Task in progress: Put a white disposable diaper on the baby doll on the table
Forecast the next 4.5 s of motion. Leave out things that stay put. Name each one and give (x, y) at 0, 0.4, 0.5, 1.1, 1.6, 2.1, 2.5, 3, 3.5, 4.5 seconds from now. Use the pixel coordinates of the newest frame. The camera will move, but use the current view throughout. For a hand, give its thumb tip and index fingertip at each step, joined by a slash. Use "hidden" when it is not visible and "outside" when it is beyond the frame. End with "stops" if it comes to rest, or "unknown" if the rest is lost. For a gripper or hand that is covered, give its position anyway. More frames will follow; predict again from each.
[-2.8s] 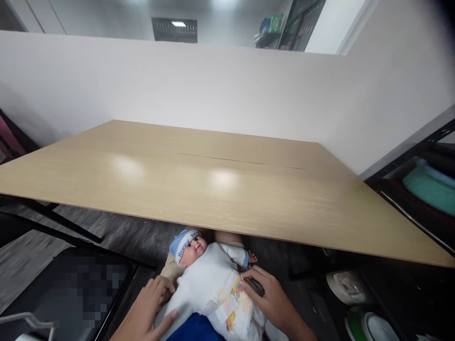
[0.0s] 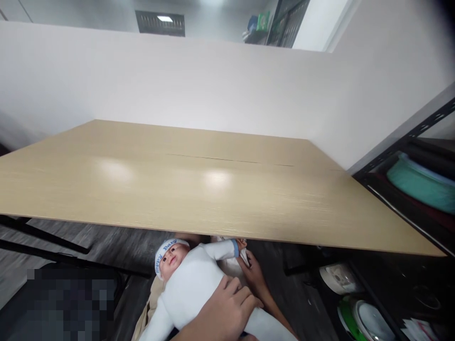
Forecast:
baby doll in white outfit: (199, 292) (201, 291) (201, 291) (198, 295) (189, 299) (211, 313) (235, 259) (234, 240) (230, 206) (226, 155)
white disposable diaper: (233, 265) (238, 268) (238, 264) (235, 246) stops
left hand: outside/(258, 305) (260, 321)/(257, 308) (259, 316)/(257, 306) (256, 319)/(251, 311) (245, 329)/(250, 322) (170, 324)/(153, 332) (193, 234)/(189, 217) (197, 222)/(192, 208) (196, 194)/(187, 188) (199, 152)/(194, 146)
right hand: (238, 253)/(238, 254) (242, 233)/(243, 229) unknown

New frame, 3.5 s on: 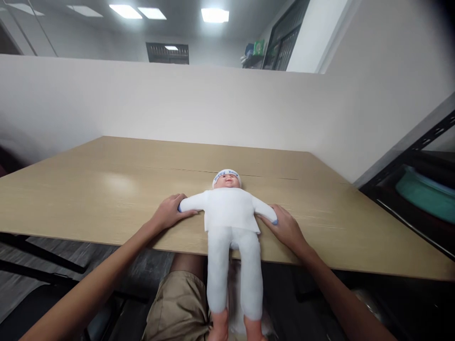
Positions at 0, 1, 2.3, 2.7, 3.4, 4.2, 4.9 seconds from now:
baby doll in white outfit: (232, 223) (227, 169) stops
white disposable diaper: (238, 269) (238, 269) (238, 269) (239, 293) (237, 292) (234, 290) (229, 241)
left hand: (197, 210)/(188, 203) (200, 166)/(196, 160) (207, 263)/(212, 265) (233, 287)/(227, 284) unknown
right hand: (261, 214)/(265, 211) (250, 171)/(252, 166) (263, 266)/(260, 266) (251, 281)/(251, 279) unknown

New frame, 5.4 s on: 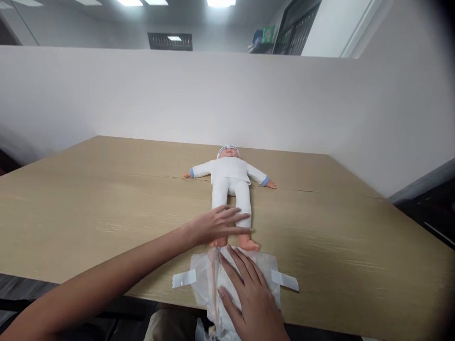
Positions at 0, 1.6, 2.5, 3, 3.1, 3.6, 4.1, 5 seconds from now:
baby doll in white outfit: (230, 178) (223, 167) (227, 178) (227, 178) (227, 179) (227, 176) (229, 177) (229, 203)
white disposable diaper: (231, 289) hidden (226, 215) (226, 215) (226, 215) (226, 210) (229, 179) (229, 209)
left hand: (220, 231)/(249, 229) (245, 161)/(249, 150) (201, 221)/(213, 209) (194, 219)/(212, 218) (199, 219)/(213, 218) (211, 217)/(213, 213) (220, 161)/(221, 164) (215, 180)/(214, 183)

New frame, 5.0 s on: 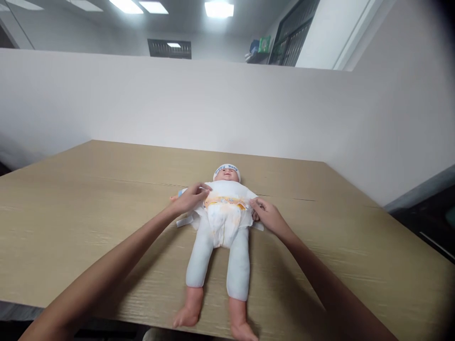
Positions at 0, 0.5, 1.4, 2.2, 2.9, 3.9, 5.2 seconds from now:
baby doll in white outfit: (226, 214) (224, 217) (225, 211) (221, 213) (221, 210) (220, 212) (223, 201)
white disposable diaper: (226, 220) (224, 225) (225, 222) (217, 221) (219, 221) (220, 219) (223, 209)
left hand: (212, 190)/(210, 192) (250, 213)/(246, 206) (240, 218)/(243, 195) (189, 218)/(180, 218) (216, 188)/(214, 201) (213, 249)/(211, 250) (219, 227)/(211, 229)
right hand: (249, 200)/(249, 210) (258, 224)/(265, 227) (240, 208)/(239, 207) (214, 205)/(212, 203) (211, 200)/(209, 187) (226, 247)/(219, 246) (225, 234)/(227, 231)

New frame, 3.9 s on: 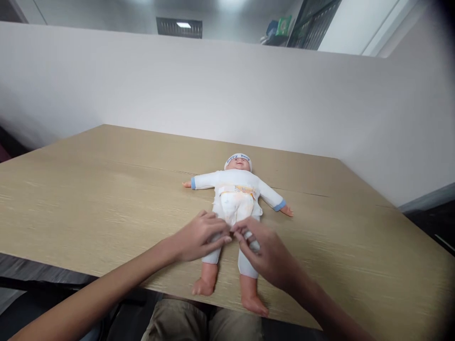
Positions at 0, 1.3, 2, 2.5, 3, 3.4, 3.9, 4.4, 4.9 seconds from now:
baby doll in white outfit: (236, 199) (237, 190) stops
left hand: (229, 233)/(225, 235) (232, 214)/(224, 215) (230, 213)/(223, 205) (230, 207)/(229, 205) (228, 205)/(228, 207) (231, 206)/(229, 207) (232, 207)/(230, 211) (234, 213)/(232, 209) (233, 214)/(231, 211)
right hand: (242, 232)/(235, 231) (238, 221)/(240, 218) (245, 213)/(249, 213) (244, 213)/(246, 217) (243, 210)/(245, 218) (244, 209)/(241, 211) (240, 212)/(240, 211) (241, 212)/(239, 208) (236, 220)/(239, 215)

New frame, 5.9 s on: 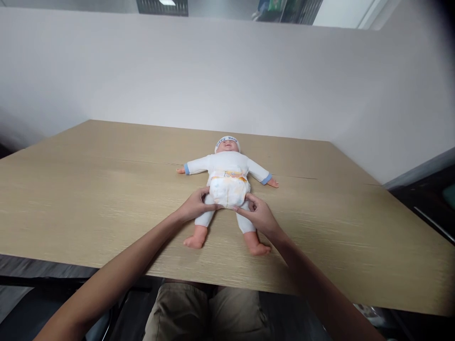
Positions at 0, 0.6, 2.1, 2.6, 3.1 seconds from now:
baby doll in white outfit: (228, 180) (228, 182) outside outside outside
white disposable diaper: (228, 190) (228, 191) outside outside outside
left hand: (223, 206)/(223, 195) (202, 179)/(200, 169) outside/(184, 326) outside outside
right hand: (234, 207)/(237, 202) (256, 185)/(261, 172) outside/(236, 317) (246, 334)/(238, 316) (261, 325)/(254, 325)

